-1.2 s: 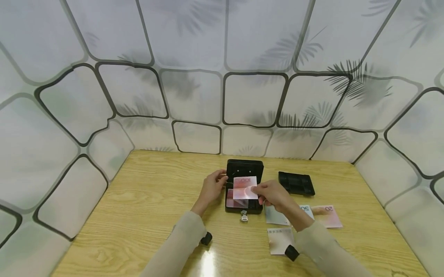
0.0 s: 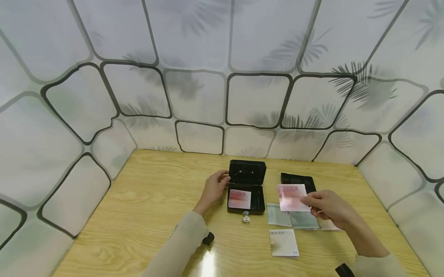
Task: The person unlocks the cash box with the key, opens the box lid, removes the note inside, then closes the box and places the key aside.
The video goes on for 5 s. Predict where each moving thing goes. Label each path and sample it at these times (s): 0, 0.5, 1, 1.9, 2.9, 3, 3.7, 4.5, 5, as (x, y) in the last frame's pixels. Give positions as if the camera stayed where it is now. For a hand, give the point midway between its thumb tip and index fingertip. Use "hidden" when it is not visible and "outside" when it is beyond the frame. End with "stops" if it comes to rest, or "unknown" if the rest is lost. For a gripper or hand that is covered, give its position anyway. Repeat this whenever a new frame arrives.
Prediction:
pink 100 banknote: (293, 198) (317, 206) (329, 221) hidden (314, 249) (309, 248) stops
right hand: (305, 204) (332, 212) (343, 224) unknown

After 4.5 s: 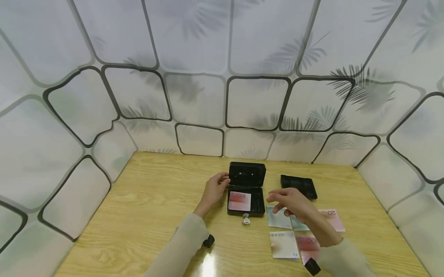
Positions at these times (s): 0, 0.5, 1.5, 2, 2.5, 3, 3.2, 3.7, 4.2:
pink 100 banknote: (239, 202) (239, 202) (239, 201) (239, 200) (239, 198) (240, 196) (242, 195) (251, 191) (268, 190)
right hand: (268, 195) (256, 196) (252, 200) (247, 198) (244, 203) (246, 199) (249, 199) (260, 198) (280, 197)

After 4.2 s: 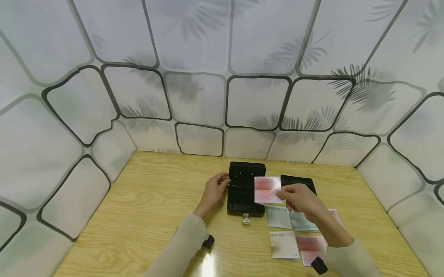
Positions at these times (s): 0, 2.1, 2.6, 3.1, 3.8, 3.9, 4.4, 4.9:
pink 100 banknote: (268, 189) hidden (344, 251) (347, 253) stops

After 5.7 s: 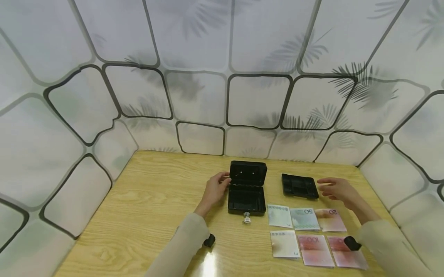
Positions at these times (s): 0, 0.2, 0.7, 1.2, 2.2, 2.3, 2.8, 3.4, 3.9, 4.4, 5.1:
black coin tray: (300, 186) (300, 186) (299, 186) (298, 186) (296, 186) (295, 186) (294, 182) (285, 182) (280, 193) (262, 195) (248, 199)
right hand: (318, 184) (314, 185) (310, 186) (309, 187) (304, 189) (304, 189) (303, 184) (295, 186) (290, 195) (273, 196) (260, 197)

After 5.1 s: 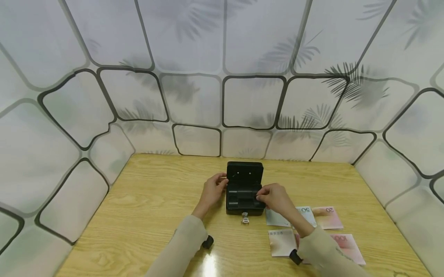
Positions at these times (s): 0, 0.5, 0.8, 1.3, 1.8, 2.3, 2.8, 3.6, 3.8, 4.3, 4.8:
left hand: (228, 176) (228, 177) (228, 177) (228, 177) (228, 177) (228, 173) (228, 166) (228, 164) (228, 165) (230, 168) (231, 176)
right hand: (257, 197) (255, 196) (255, 197) (255, 199) (255, 199) (255, 199) (258, 192) (263, 164) (261, 164) (262, 169) (261, 178)

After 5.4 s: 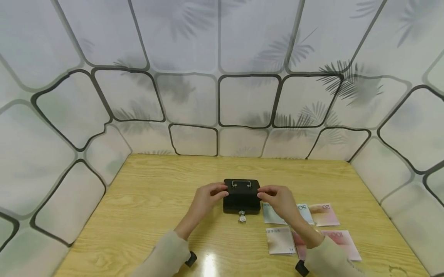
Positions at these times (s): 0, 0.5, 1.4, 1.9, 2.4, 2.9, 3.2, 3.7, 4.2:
left hand: (228, 190) (229, 199) stops
right hand: (257, 193) (258, 201) (258, 202) (253, 212) (242, 220) stops

